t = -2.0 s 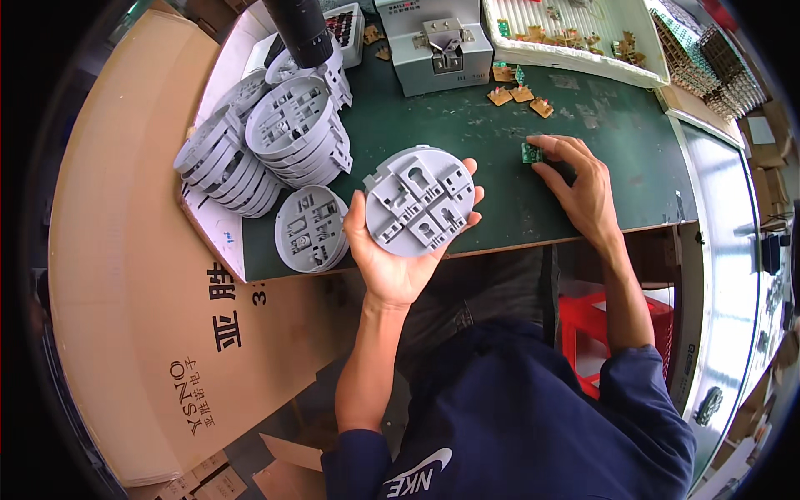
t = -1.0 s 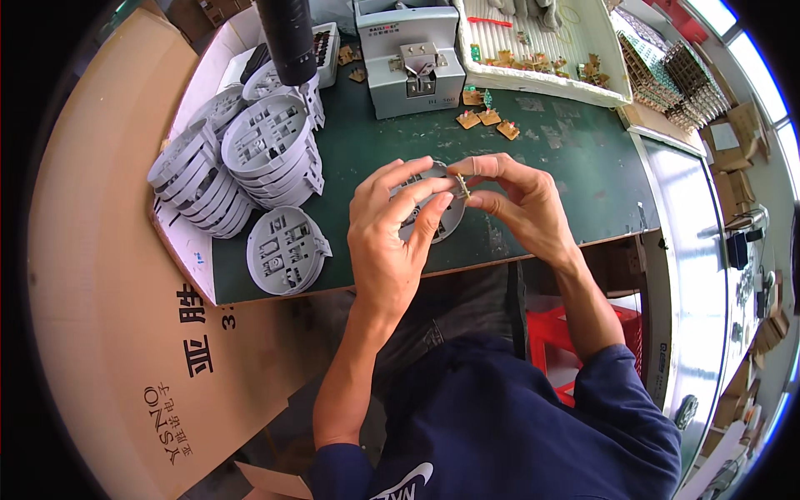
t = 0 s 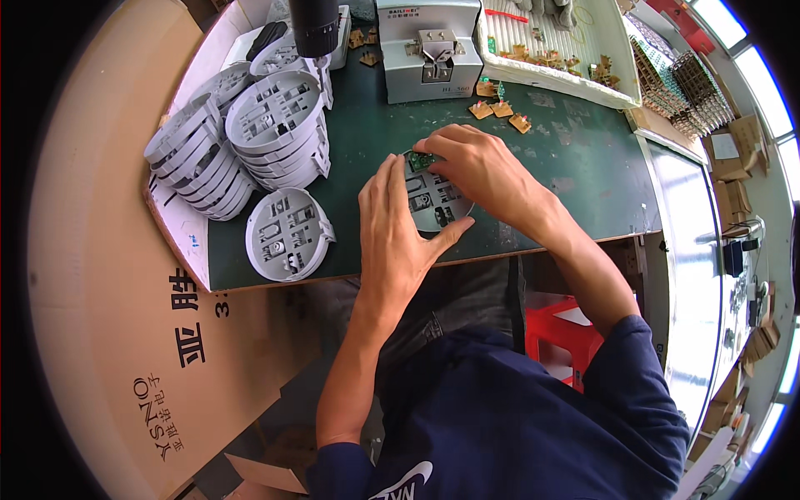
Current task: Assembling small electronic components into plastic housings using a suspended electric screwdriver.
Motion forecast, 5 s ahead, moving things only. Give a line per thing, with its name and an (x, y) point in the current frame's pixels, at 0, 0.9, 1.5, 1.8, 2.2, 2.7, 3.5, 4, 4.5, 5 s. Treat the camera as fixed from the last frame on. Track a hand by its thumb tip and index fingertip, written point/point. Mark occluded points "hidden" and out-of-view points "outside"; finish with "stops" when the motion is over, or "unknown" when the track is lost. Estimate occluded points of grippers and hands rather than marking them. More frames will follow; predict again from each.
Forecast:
round grey plastic housing: (435, 191) (442, 185) (437, 182) (439, 180) (434, 181) (434, 181) (436, 182) (484, 208) (691, 265) (699, 305)
black electric screwdriver: (315, 25) (315, 25) outside (444, 4) (464, 42) (442, 55) (419, 43) (406, 16) stops
small green and tan circuit board: (420, 160) (425, 158) (422, 158) (424, 160) (422, 159) (422, 159) (424, 158) (497, 157) hidden hidden
right hand: (435, 167)/(421, 146) outside outside outside outside (393, 30)/(387, 10) (364, 37)/(376, 36) (505, 179)/(493, 133) (689, 258)/(704, 246) (510, 133)/(518, 108)

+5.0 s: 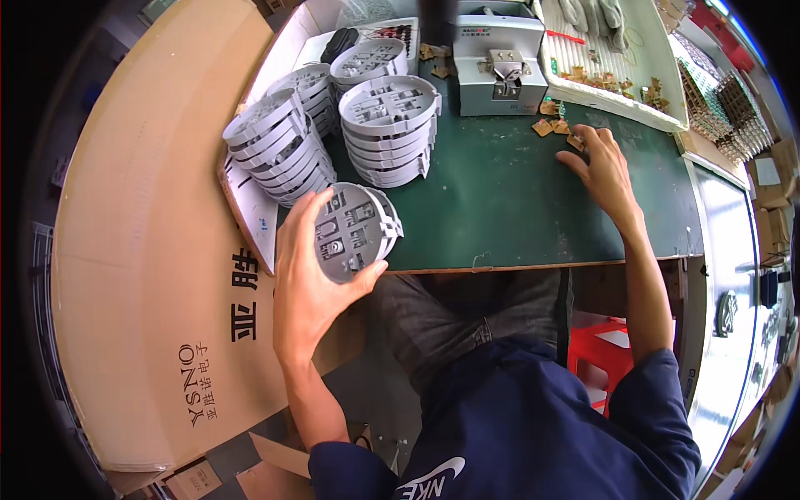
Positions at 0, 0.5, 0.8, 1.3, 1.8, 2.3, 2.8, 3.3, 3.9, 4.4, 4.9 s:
round grey plastic housing: (349, 232) (466, 208) (464, 206) (463, 205) (469, 211) (306, 396) hidden hidden hidden hidden hidden
round grey plastic housing: (385, 222) (385, 222) (385, 222) (385, 222) (385, 222) (385, 222) (385, 222) (360, 223) (437, 227) (464, 209) (480, 192)
small green and tan circuit board: (576, 142) (574, 146) (556, 163) (554, 170) (573, 172) (573, 172) (574, 172) (574, 172) (577, 167) (579, 167) (561, 172)
left hand: (374, 266)/(324, 194) (392, 190)/(479, 172) (399, 187)/(471, 173) (402, 188)/(467, 175) (409, 203)/(468, 170) (283, 420)/(295, 375) (278, 464)/(280, 431) (394, 256)/(349, 204) (368, 217)/(447, 186) (430, 206)/(465, 178) (436, 176)/(481, 162)
right hand: (567, 150)/(574, 126) (571, 148)/(563, 133) (561, 162)/(551, 148) (555, 178)/(550, 151) (573, 180)/(573, 158) (598, 161)/(597, 142) (595, 168)/(597, 150) (582, 183)/(582, 163) (578, 180)/(578, 158) (577, 181)/(577, 156) (557, 188)/(546, 166)

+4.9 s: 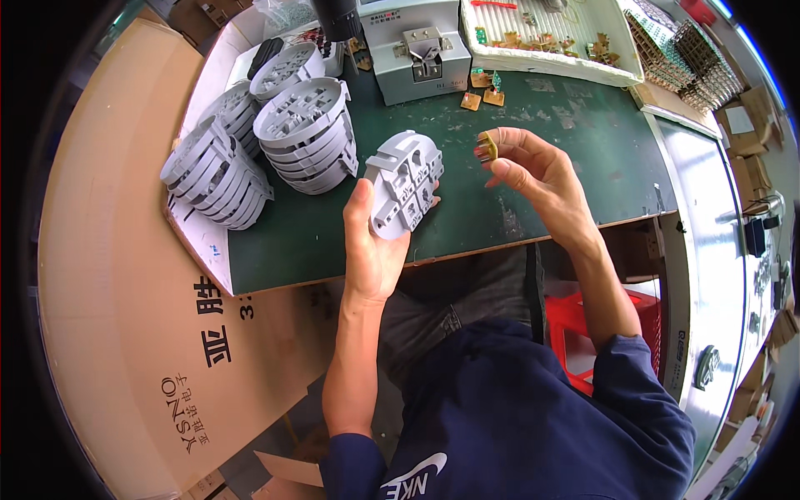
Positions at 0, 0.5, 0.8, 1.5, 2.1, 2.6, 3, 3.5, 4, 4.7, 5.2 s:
round grey plastic housing: (404, 184) (399, 190) (431, 186) (424, 183) (424, 183) (424, 183) (433, 191) (428, 188) (434, 188) (428, 186) (424, 189)
black electric screwdriver: (338, 19) (338, 19) (338, 19) (338, 19) (338, 19) (338, 19) (338, 19) (338, 19) (330, 18) (430, 27) (421, 65)
small green and tan circuit board: (488, 147) (473, 162) (481, 150) (466, 183) (479, 186) (471, 178) (424, 158) stops
left hand: (355, 176)/(410, 150) (335, 185)/(403, 148) (463, 212)/(422, 162) (467, 196)/(460, 173) (462, 211)/(455, 186) (452, 212)/(435, 180) (474, 218)/(404, 157) (468, 216)/(415, 162) stops
right hand: (493, 164)/(481, 143) (474, 181)/(467, 153) (483, 171)/(474, 140) (476, 196)/(466, 167) (491, 200)/(464, 173) (473, 195)/(457, 165) (433, 166)/(421, 144) (450, 176)/(432, 151) outside outside (370, 55)/(377, 25)

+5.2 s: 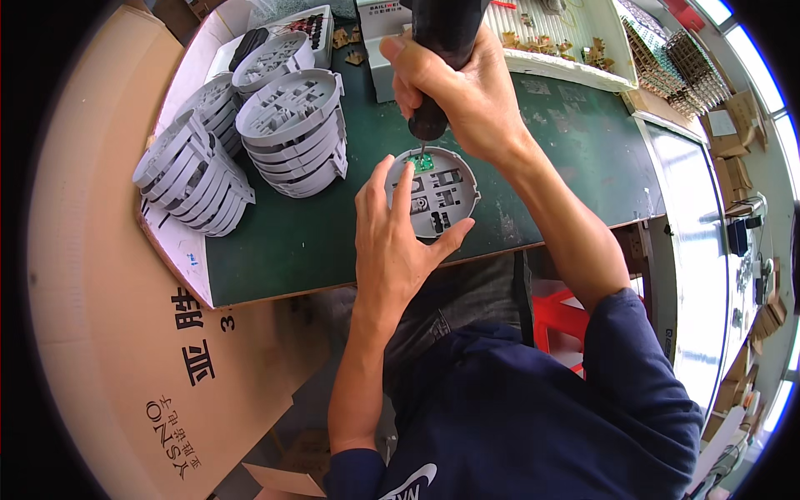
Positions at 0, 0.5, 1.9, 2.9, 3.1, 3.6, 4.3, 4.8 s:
round grey plastic housing: (431, 192) (434, 190) (619, 136) (704, 343) stops
round grey plastic housing: (289, 106) (289, 106) (229, 130) (408, 197) (412, 197) (437, 183) (396, 190) (392, 197)
black electric screwdriver: (441, 56) (426, 55) outside stops
small green and tan circuit board: hidden hidden hidden hidden (511, 123) (529, 132) (522, 139) (508, 152)
left hand: (466, 222)/(411, 164) (465, 220)/(413, 162) (273, 175)/(221, 115) (436, 238)/(386, 150) (441, 245)/(391, 143) (448, 221)/(423, 129) (301, 194)/(410, 136) (322, 204)/(398, 148)
right hand: (385, 40)/(391, 8) (368, 59)/(385, 57) (614, 142)/(621, 113) (500, 128)/(494, 95) (517, 129)/(512, 106) (535, 134)/(538, 127) (527, 139)/(526, 136) (511, 152)/(506, 135)

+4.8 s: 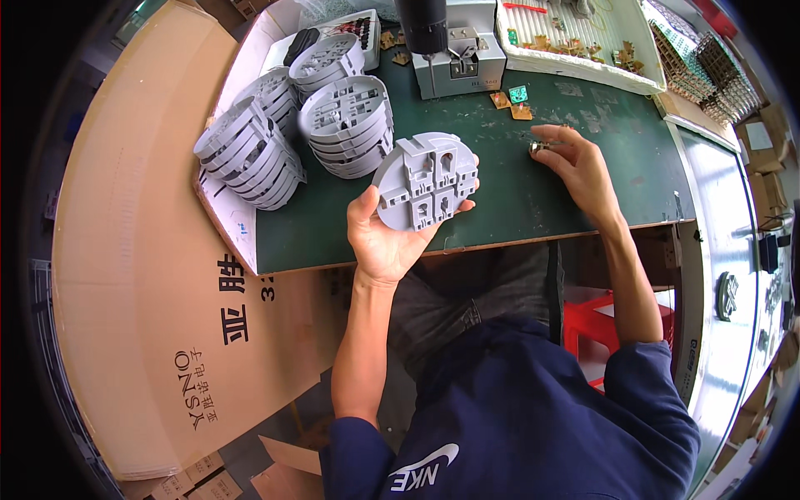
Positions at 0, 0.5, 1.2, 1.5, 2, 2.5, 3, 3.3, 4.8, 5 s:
round grey plastic housing: (425, 181) (355, 280) outside hidden hidden hidden hidden hidden hidden hidden
round grey plastic housing: (344, 109) (344, 109) (344, 109) (344, 109) (348, 108) (324, 112) (405, 185) (409, 177) (461, 178) (466, 175)
small green and tan circuit board: (536, 149) hidden hidden hidden (527, 140) (526, 144) (522, 137) (521, 142) (521, 146) (518, 157)
left hand: (364, 182)/(433, 141) (298, 309)/(357, 238) outside/(307, 496) (316, 447)/(316, 416) (382, 128)/(327, 91) (359, 147)/(310, 93) (340, 183)/(415, 152) (343, 174)/(416, 150) (490, 205)/(455, 152) (501, 196)/(468, 151)
right hand: (538, 149)/(534, 133) (542, 135)/(533, 114) (544, 123)/(532, 112) (537, 137)/(521, 120) (536, 148)/(524, 123) (530, 156)/(530, 130) (529, 149)/(523, 123) (530, 151)/(523, 126) (529, 154)/(513, 135) (523, 169)/(507, 143)

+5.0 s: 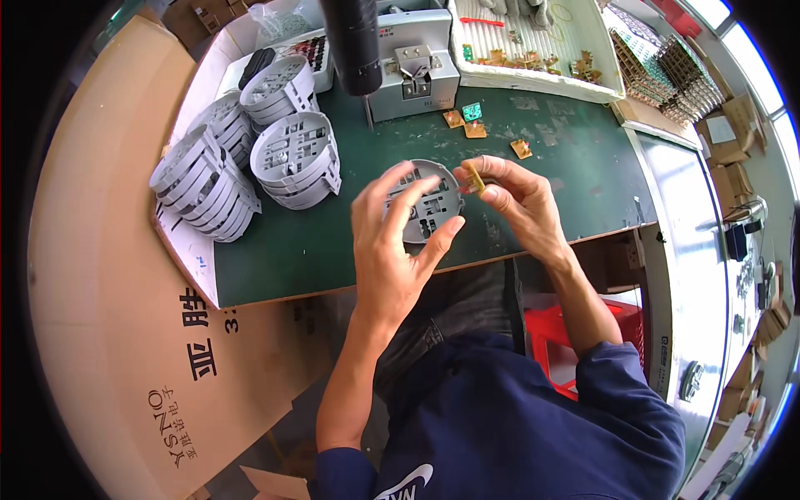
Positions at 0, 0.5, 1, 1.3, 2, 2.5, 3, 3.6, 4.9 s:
round grey plastic housing: (421, 201) (423, 200) (423, 202) (421, 200) (423, 199) (420, 202) (419, 200) (422, 201) (540, 159)
black electric screwdriver: (352, 45) (352, 45) (352, 45) (352, 45) (439, 14) (427, 37) (429, 72) (411, 81) outside
small green and tan circuit board: (474, 179) (428, 159) (408, 173) (408, 175) (413, 172) (410, 174) (410, 174) (413, 173) (555, 136)
left hand: (458, 221)/(422, 176) (451, 234)/(384, 167) (450, 227)/(396, 171) (451, 228)/(400, 177) (455, 229)/(397, 178) (453, 228)/(398, 177) (452, 227)/(399, 174) (452, 228)/(400, 174) (306, 167)/(269, 125)
right hand: (479, 191)/(462, 164) (442, 172)/(430, 146) (420, 182)/(406, 161) (430, 185)/(416, 161) outside outside (374, 70)/(373, 41) (350, 96)/(362, 74) (549, 166)/(555, 124)

